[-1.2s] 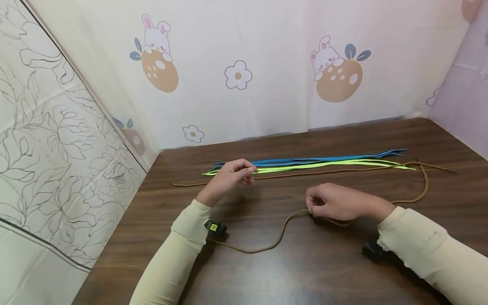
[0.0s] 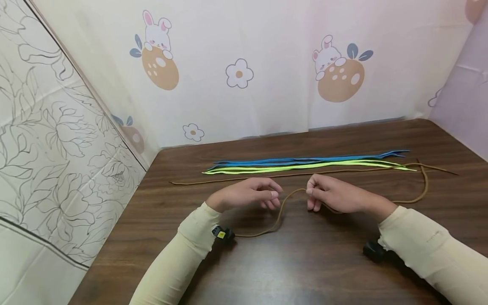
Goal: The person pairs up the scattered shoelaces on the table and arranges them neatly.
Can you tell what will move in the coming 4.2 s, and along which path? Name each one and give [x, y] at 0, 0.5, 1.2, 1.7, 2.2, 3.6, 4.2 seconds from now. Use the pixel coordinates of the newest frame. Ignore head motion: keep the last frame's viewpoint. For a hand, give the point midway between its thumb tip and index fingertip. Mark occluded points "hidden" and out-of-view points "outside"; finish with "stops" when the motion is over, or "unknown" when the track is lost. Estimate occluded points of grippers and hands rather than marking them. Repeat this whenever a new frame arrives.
left hand: [288, 195] [291, 197] [298, 201] [293, 198] [290, 196] [273, 186] [266, 182]

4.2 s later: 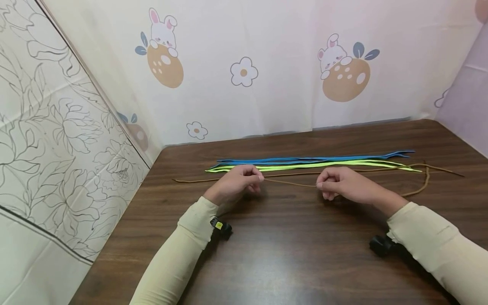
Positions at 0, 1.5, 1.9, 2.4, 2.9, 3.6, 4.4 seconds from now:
brown shoelace: [303, 185] [303, 177] [302, 177] [303, 174] stops
left hand: [270, 180] [262, 178] [260, 176] [260, 176] [259, 178] [254, 179] [251, 180]
right hand: [327, 187] [337, 178] [338, 178] [342, 175] [343, 174] [343, 175] [347, 172]

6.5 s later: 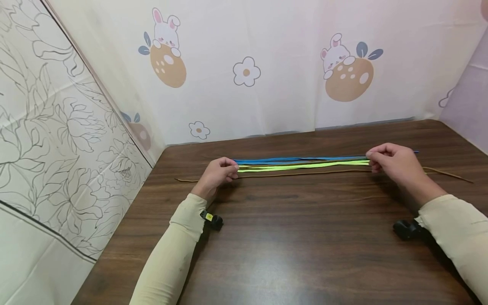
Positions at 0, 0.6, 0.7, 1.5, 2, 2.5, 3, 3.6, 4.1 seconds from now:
left hand: [245, 168] [243, 168] [243, 169] [235, 169] [228, 169] [223, 168] [218, 166] [215, 166] [212, 167]
right hand: [377, 154] [385, 152] [388, 152] [406, 149] [409, 152] [410, 153] [412, 152] [416, 151] [419, 152]

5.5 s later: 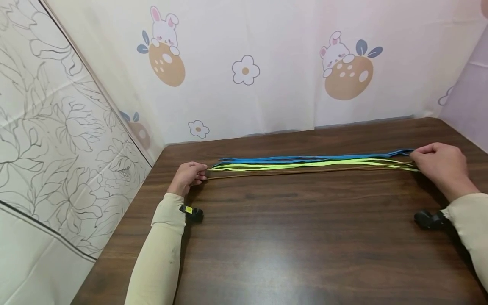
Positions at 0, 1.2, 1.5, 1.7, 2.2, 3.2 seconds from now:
left hand: [213, 168] [204, 167] [204, 165] [203, 165] [197, 164] unknown
right hand: [431, 156] [432, 156] [443, 156] [451, 157] [455, 155] unknown

